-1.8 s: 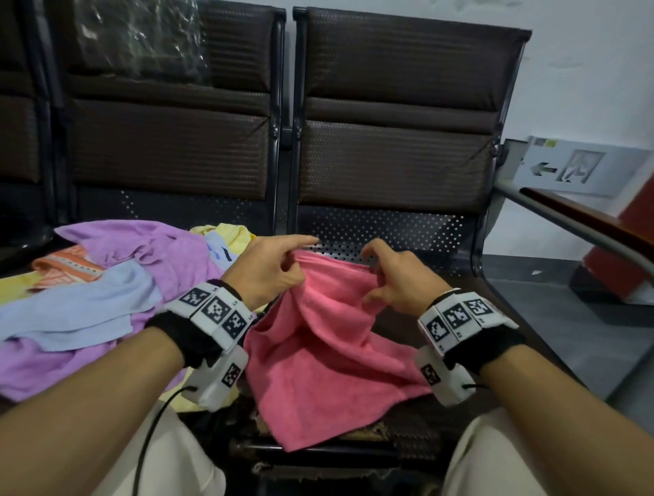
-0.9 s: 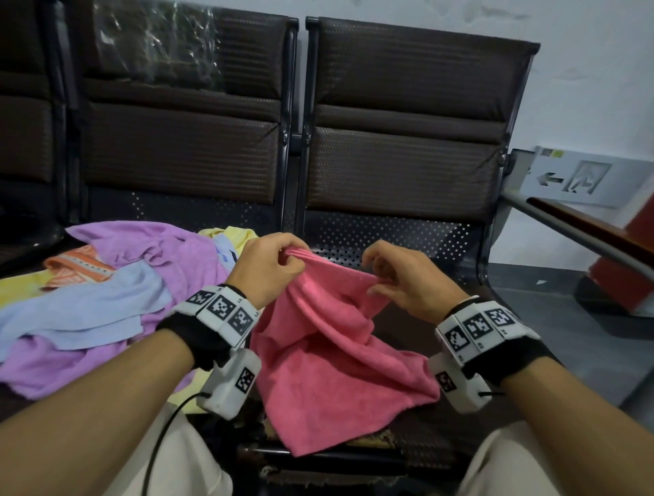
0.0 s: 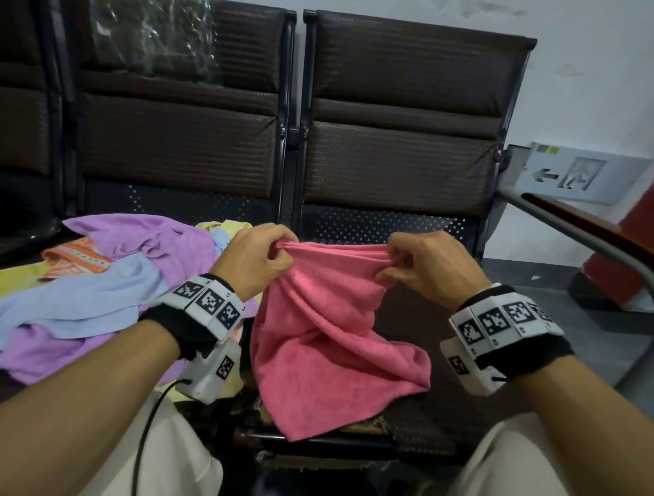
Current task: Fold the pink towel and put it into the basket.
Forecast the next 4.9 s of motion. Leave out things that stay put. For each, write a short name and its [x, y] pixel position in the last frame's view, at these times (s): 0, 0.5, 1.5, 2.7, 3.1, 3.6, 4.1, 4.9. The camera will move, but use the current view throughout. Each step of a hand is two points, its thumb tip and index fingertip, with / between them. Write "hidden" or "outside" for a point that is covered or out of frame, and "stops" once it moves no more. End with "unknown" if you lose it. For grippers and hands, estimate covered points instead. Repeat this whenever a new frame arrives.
pink towel: [329, 337] [336, 330] [377, 323] [356, 357] [373, 351] [363, 334] [361, 349] outside
left hand: [282, 255]/[297, 249] [293, 235]/[308, 231] [310, 265]/[337, 254] [328, 328]/[343, 329] [331, 357]/[329, 353] [329, 320]/[325, 321] [324, 348]/[327, 325] [565, 295]/[548, 275]
right hand: [374, 277]/[394, 263] [378, 254]/[386, 242] [404, 287]/[411, 292] [397, 425]/[386, 367] [402, 363]/[396, 352] [388, 325]/[391, 323] [384, 341]/[389, 339] outside

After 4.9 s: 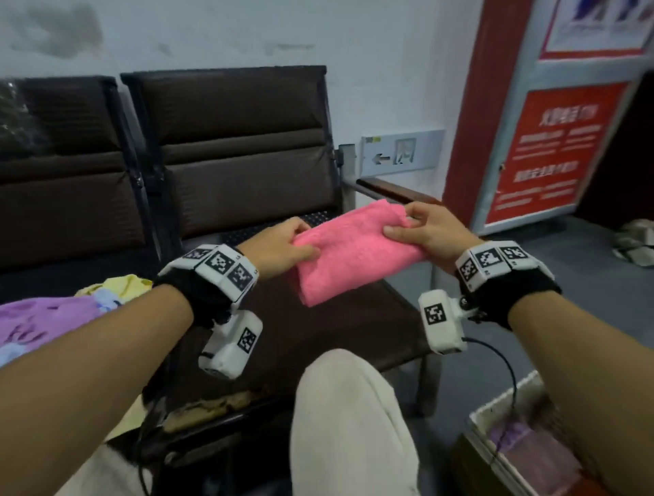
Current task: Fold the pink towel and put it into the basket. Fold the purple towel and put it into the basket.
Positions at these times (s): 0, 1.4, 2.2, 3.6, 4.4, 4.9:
pink towel: [356, 251] [524, 437] hidden hidden hidden hidden
purple towel: [43, 319] [43, 319] [43, 319] [153, 327] [206, 311] [236, 285]
left hand: [320, 252]/[314, 242] [459, 348]/[467, 353] [114, 347]/[125, 341] [164, 289]/[166, 280] [195, 275]/[188, 289] [191, 292]/[174, 300]
right hand: [382, 234]/[389, 222] [500, 369]/[496, 365] [166, 306]/[169, 307] [177, 303]/[174, 300] [211, 263]/[215, 274] [264, 225]/[260, 236]

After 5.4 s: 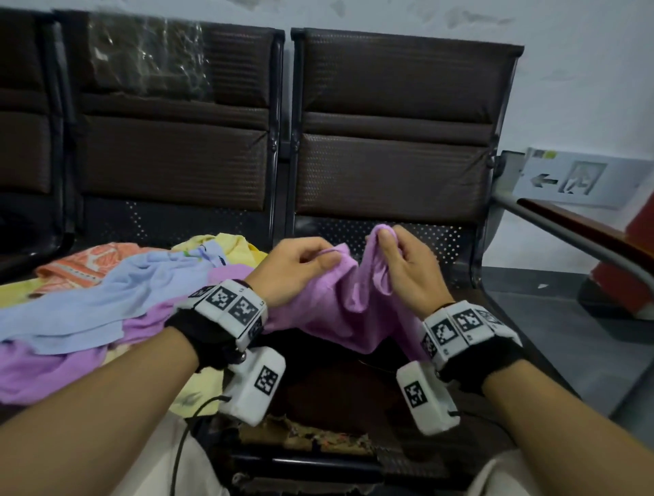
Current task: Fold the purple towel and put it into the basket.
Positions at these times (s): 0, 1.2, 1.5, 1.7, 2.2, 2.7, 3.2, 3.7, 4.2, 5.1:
purple towel: [342, 302] [327, 303] [315, 319] [311, 316] [314, 319] [317, 324] [318, 325] [328, 328] [322, 321] [298, 327]
left hand: [338, 256]/[337, 266] [293, 266]/[277, 290] [284, 249]/[283, 269] [277, 263]/[283, 267] [283, 246]/[285, 257] [290, 261]/[291, 250] [295, 270]/[296, 270] [316, 277]/[324, 281] [298, 264]/[304, 272] [213, 250]/[224, 258]
right hand: [383, 230]/[387, 258] [370, 254]/[379, 259] [364, 329]/[351, 295] [378, 361]/[362, 325] [357, 297]/[362, 306] [354, 323]/[340, 319] [329, 311]/[324, 300] [317, 296]/[328, 288] [318, 297]/[346, 295] [383, 299]/[385, 297]

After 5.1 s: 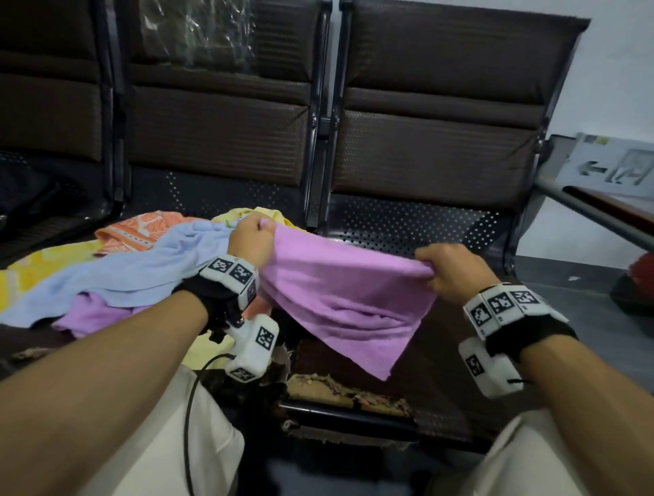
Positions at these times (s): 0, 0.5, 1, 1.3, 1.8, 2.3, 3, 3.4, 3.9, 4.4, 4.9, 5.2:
purple towel: [345, 297] [346, 295] [341, 294] [335, 296] [343, 300] [372, 258] [375, 305] [364, 339] [360, 348] [357, 350] [356, 340] [351, 333]
left hand: [264, 221]/[273, 229] [248, 215]/[254, 218] [243, 217]/[245, 219] [232, 217]/[234, 220] [248, 215]/[255, 219] [267, 159]/[280, 168] [295, 178]/[295, 197] [338, 230]/[339, 235] [358, 252]/[361, 256] [370, 261]/[377, 260] [336, 246]/[342, 252] [325, 236]/[333, 235]
right hand: [424, 277]/[427, 274] [430, 273]/[439, 284] [428, 242]/[440, 250] [413, 292]/[444, 290] [433, 311]/[440, 305] [508, 171]/[502, 170] [495, 212]/[490, 217] [420, 244]/[414, 243] [375, 268]/[380, 268] [366, 264]/[374, 267] [397, 295]/[411, 288] [399, 264]/[398, 226]

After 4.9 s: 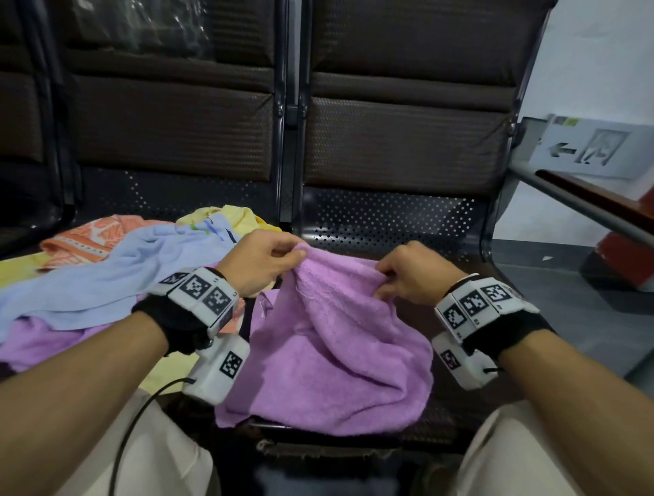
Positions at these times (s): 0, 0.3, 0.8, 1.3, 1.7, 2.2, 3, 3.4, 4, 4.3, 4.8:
purple towel: [332, 348] [324, 343] [323, 306] [370, 133] [379, 295] [371, 360] [369, 346] [373, 364] [370, 339] [364, 337] [493, 352]
left hand: [305, 249]/[313, 254] [292, 239]/[301, 237] [276, 161]/[286, 168] outside/[309, 10] [311, 232]/[320, 232] [328, 297]/[332, 297] [349, 368]/[349, 349] [315, 377]/[330, 361] [326, 310]/[318, 321] [320, 319]/[318, 305] [494, 376]/[477, 326]
right hand: [374, 296]/[387, 288] [373, 264]/[370, 223] [393, 180]/[395, 177] outside [427, 251]/[424, 253] [409, 309]/[410, 312] [392, 422]/[382, 371] [431, 387]/[417, 368] [407, 338]/[425, 340] [390, 332]/[402, 335] [521, 302]/[516, 280]

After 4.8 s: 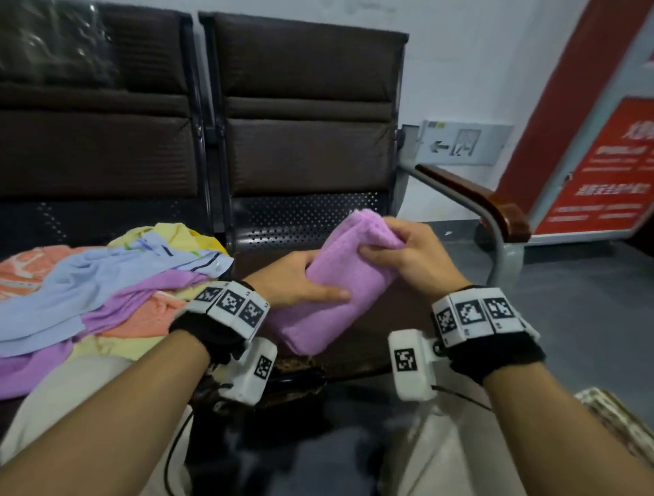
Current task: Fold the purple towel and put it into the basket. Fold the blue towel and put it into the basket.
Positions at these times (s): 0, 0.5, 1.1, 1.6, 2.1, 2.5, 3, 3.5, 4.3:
purple towel: [337, 281] [621, 334] outside outside outside hidden hidden hidden hidden
light blue towel: [97, 284] [97, 284] [97, 284] [97, 284] [97, 284] [97, 284] [68, 296] [80, 289] [272, 241]
left hand: [351, 300]/[346, 275] [550, 314]/[537, 310] outside [544, 375]/[548, 378] [286, 241]/[294, 249] [134, 301]/[138, 296] [98, 309]/[98, 315] [77, 304]/[82, 300] [230, 180]/[238, 186]
right hand: [361, 253]/[358, 241] [645, 312]/[647, 321] outside [583, 403]/[575, 401] [325, 243]/[320, 244] [192, 280]/[188, 280] [141, 282]/[142, 273] [151, 291]/[150, 288] [283, 168]/[275, 174]

